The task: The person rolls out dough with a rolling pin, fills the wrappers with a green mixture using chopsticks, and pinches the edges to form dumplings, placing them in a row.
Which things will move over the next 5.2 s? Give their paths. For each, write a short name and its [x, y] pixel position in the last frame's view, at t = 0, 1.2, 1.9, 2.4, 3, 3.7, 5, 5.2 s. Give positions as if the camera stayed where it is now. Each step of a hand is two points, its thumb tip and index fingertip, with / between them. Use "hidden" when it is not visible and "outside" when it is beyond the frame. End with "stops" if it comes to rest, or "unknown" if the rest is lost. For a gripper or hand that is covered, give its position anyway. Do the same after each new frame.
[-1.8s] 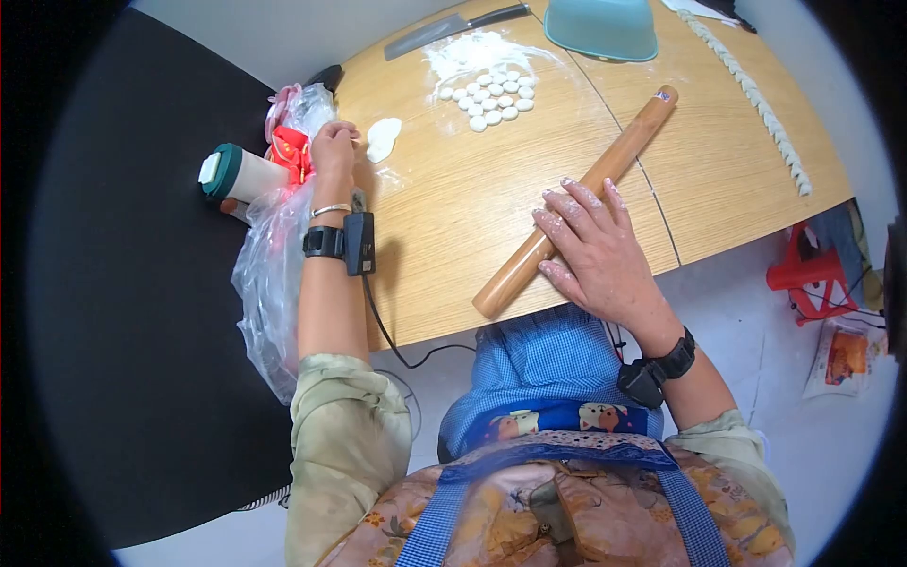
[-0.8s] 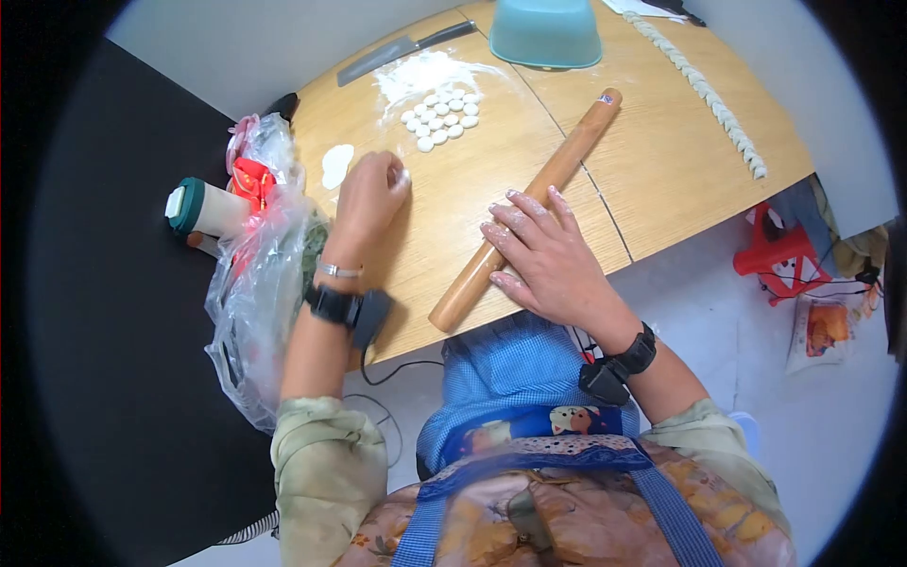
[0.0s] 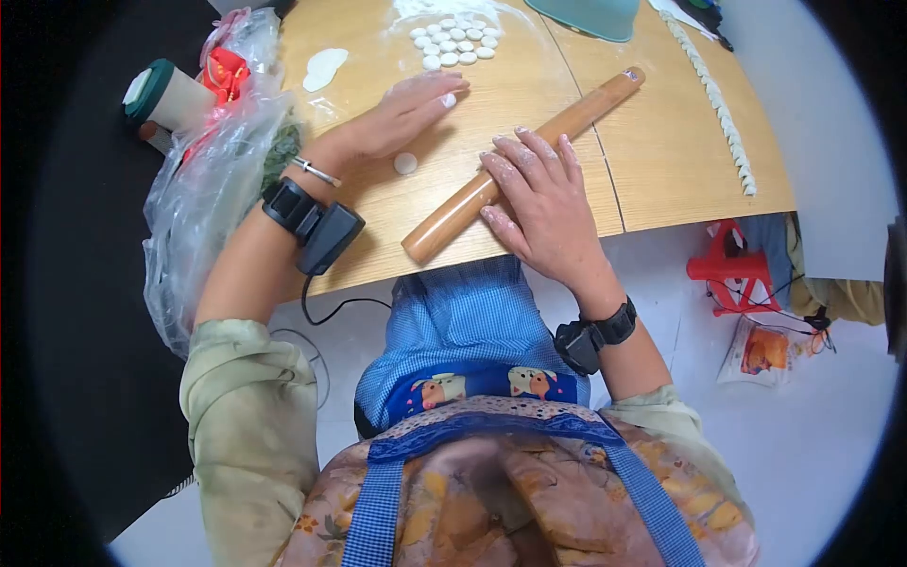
wooden rolling pin: [529, 157] [536, 155] [530, 162] [510, 156] [492, 140] [508, 157] [494, 139] [484, 129]
small white dough piece: [405, 163] hidden [419, 175] [417, 194] [414, 165] [411, 190] [403, 168] [405, 175]
left hand: [451, 111]/[468, 83] [407, 165]/[410, 147] [418, 174]/[415, 166] [423, 188]/[416, 178] [414, 160]/[412, 165] [419, 174]/[413, 173] [420, 142]/[406, 156] [416, 137]/[407, 141]
right hand: [488, 210]/[493, 160] [484, 213]/[489, 160] [484, 213]/[487, 158] [455, 190]/[459, 141] [427, 140]/[424, 114] [456, 177]/[455, 142] [434, 149]/[438, 118] [423, 131]/[425, 106]

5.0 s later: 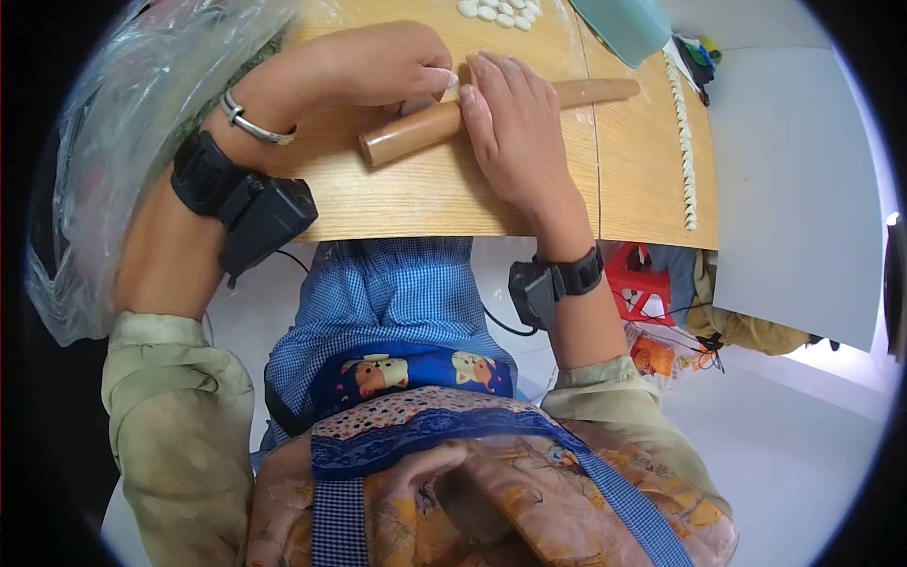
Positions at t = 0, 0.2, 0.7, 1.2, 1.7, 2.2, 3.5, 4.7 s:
wooden rolling pin: [507, 111] [500, 97] [520, 145] [501, 107] [518, 143] [501, 106] [515, 131] [517, 144]
small white dough piece: [417, 106] [419, 115] [425, 138] [423, 137] [422, 135] hidden [414, 141] [420, 134]
left hand: [449, 83]/[418, 93] [444, 76]/[422, 77] [435, 125]/[417, 122] [446, 84]/[426, 98] [429, 120]/[419, 109] [447, 95]/[426, 104] [424, 123]/[422, 115] [418, 122]/[415, 111]
right hand: [464, 98]/[476, 66] [458, 74]/[466, 48] [482, 156]/[496, 119] [452, 79]/[463, 52] [484, 154]/[497, 111] [456, 81]/[465, 55] [482, 141]/[495, 95] [482, 163]/[507, 112]

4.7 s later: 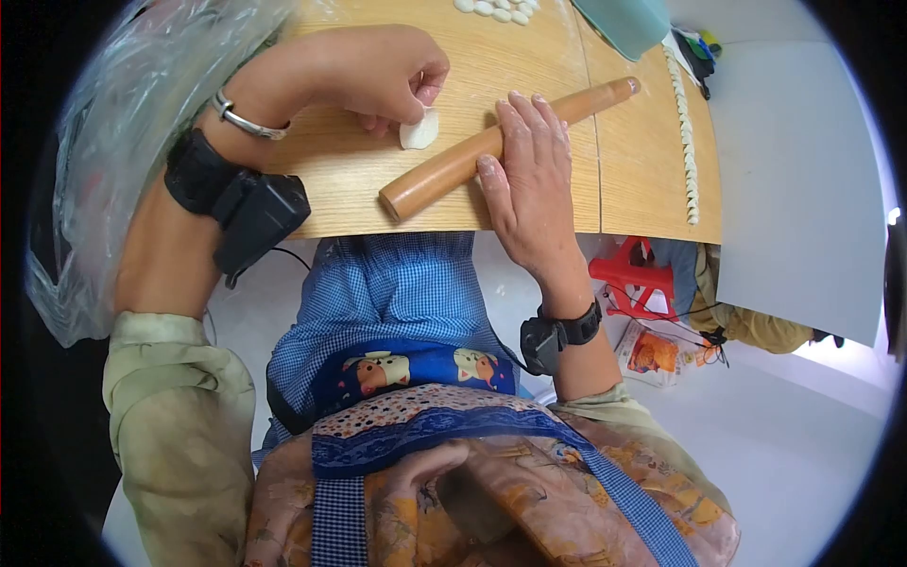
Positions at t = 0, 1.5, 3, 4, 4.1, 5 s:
wooden rolling pin: [516, 137] [496, 100] [513, 140] [510, 141] [506, 131] [516, 146]
small white dough piece: [418, 129] [414, 109] [412, 134] stops
left hand: [416, 117]/[412, 107] [445, 77]/[409, 95] [422, 109]/[416, 102] [402, 121]/[406, 112] [403, 120]/[406, 113] [412, 118]/[408, 105]
right hand: [481, 157]/[505, 105] [445, 80]/[462, 47] [478, 156]/[498, 110] [474, 151]/[492, 111] [467, 137]/[485, 97] [477, 158]/[498, 113]

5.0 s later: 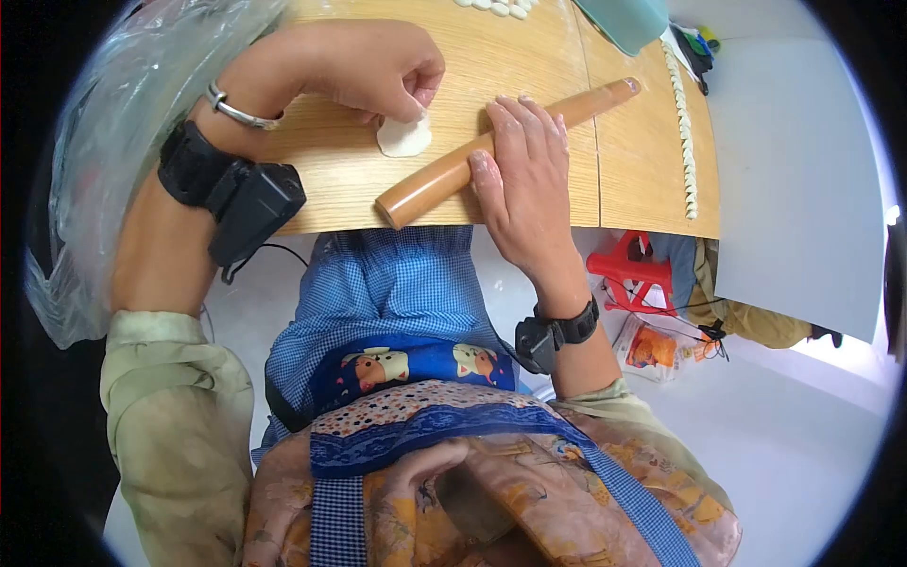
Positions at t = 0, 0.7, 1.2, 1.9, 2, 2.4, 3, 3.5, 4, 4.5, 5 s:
wooden rolling pin: [514, 140] [503, 117] [503, 122] [515, 138] [516, 143] [497, 107] [515, 142] [507, 127] [507, 124] [514, 142] [513, 142]
small white dough piece: [404, 133] [402, 129] [400, 128] [401, 127] [404, 133] [405, 113] [411, 130] stops
left hand: [410, 113]/[405, 100] [415, 107]/[405, 100] [429, 90]/[402, 101] [406, 113]/[405, 102] [411, 112]/[400, 104] [433, 88]/[397, 104] [416, 115]/[412, 103] [406, 109]/[400, 106] [403, 107]/[401, 104] [402, 111]/[401, 99] [414, 119]/[410, 103]
right hand: [475, 153]/[496, 108] [459, 112]/[477, 71] [457, 120]/[478, 79] [473, 158]/[499, 109] [474, 161]/[500, 113] [441, 87]/[463, 49] [478, 165]/[503, 114] [461, 127]/[485, 87] [462, 127]/[481, 84] [476, 163]/[493, 116] [473, 163]/[491, 119]

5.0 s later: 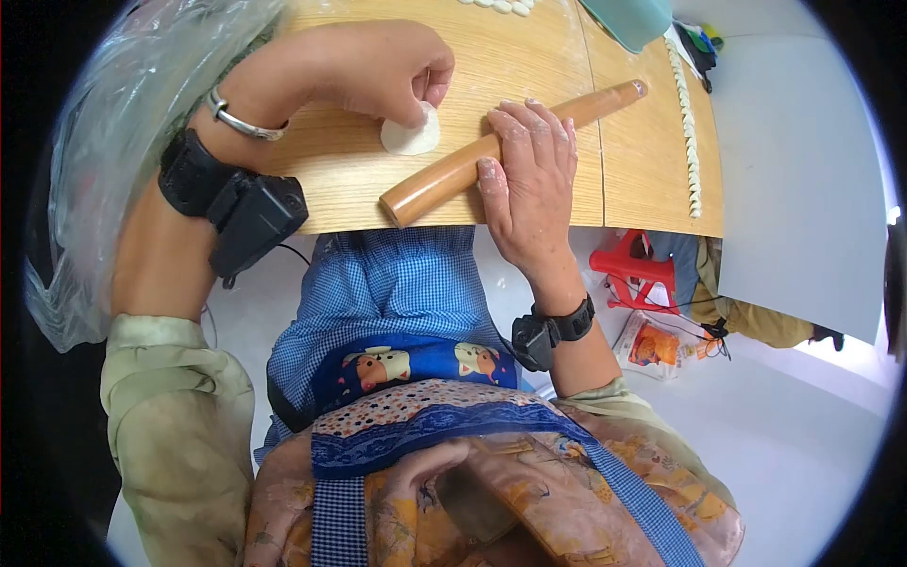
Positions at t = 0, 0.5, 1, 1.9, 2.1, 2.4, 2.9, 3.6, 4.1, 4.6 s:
wooden rolling pin: [519, 140] [506, 118] [508, 117] [495, 90] [505, 110] [517, 138] [496, 91] [514, 125] [500, 88] [538, 121]
small white dough piece: [410, 129] [405, 128] [404, 128] [403, 99] [398, 118] [400, 120] [399, 95] [411, 116] stops
left hand: [419, 117]/[415, 101] [435, 96]/[407, 102] [421, 107]/[405, 99] [438, 69]/[404, 91] [419, 99]/[404, 97] [418, 97]/[406, 90] [441, 72]/[406, 86] [433, 83]/[400, 91] [437, 71]/[403, 85] [408, 97]/[406, 88]
right hand: [479, 161]/[497, 116] [461, 109]/[476, 74] [462, 116]/[483, 73] [439, 67]/[460, 47] [455, 104]/[480, 65] [474, 156]/[503, 107] [435, 63]/[455, 47] [469, 137]/[495, 88] [443, 63]/[460, 37] [479, 152]/[507, 91]

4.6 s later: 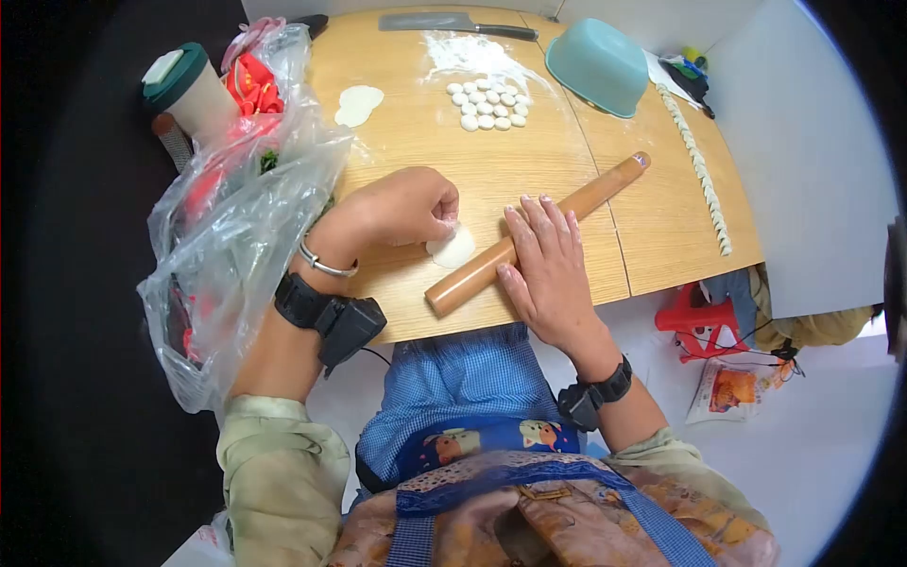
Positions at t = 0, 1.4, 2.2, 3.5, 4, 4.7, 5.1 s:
wooden rolling pin: [543, 230] [536, 224] [523, 216] [533, 70] [597, 140] stops
small white dough piece: [451, 247] [452, 239] [406, 267] [429, 287] [332, 361] [229, 445] [198, 309]
clear plastic bag with red print: [238, 255] [238, 255] [238, 255] [238, 255] [254, 264] [268, 269] [268, 269]
left hand: [443, 231]/[441, 222] [442, 222]/[433, 216] [398, 248]/[410, 246] [430, 275]/[444, 266] [253, 362]/[246, 346] [220, 445]/[215, 428] [189, 309]/[190, 277]
right hand: [503, 265]/[515, 211] [516, 258]/[512, 211] [563, 239]/[553, 211] [496, 91]/[490, 55] [336, 287]/[310, 263] [297, 277]/[283, 267] [281, 276]/[291, 262]

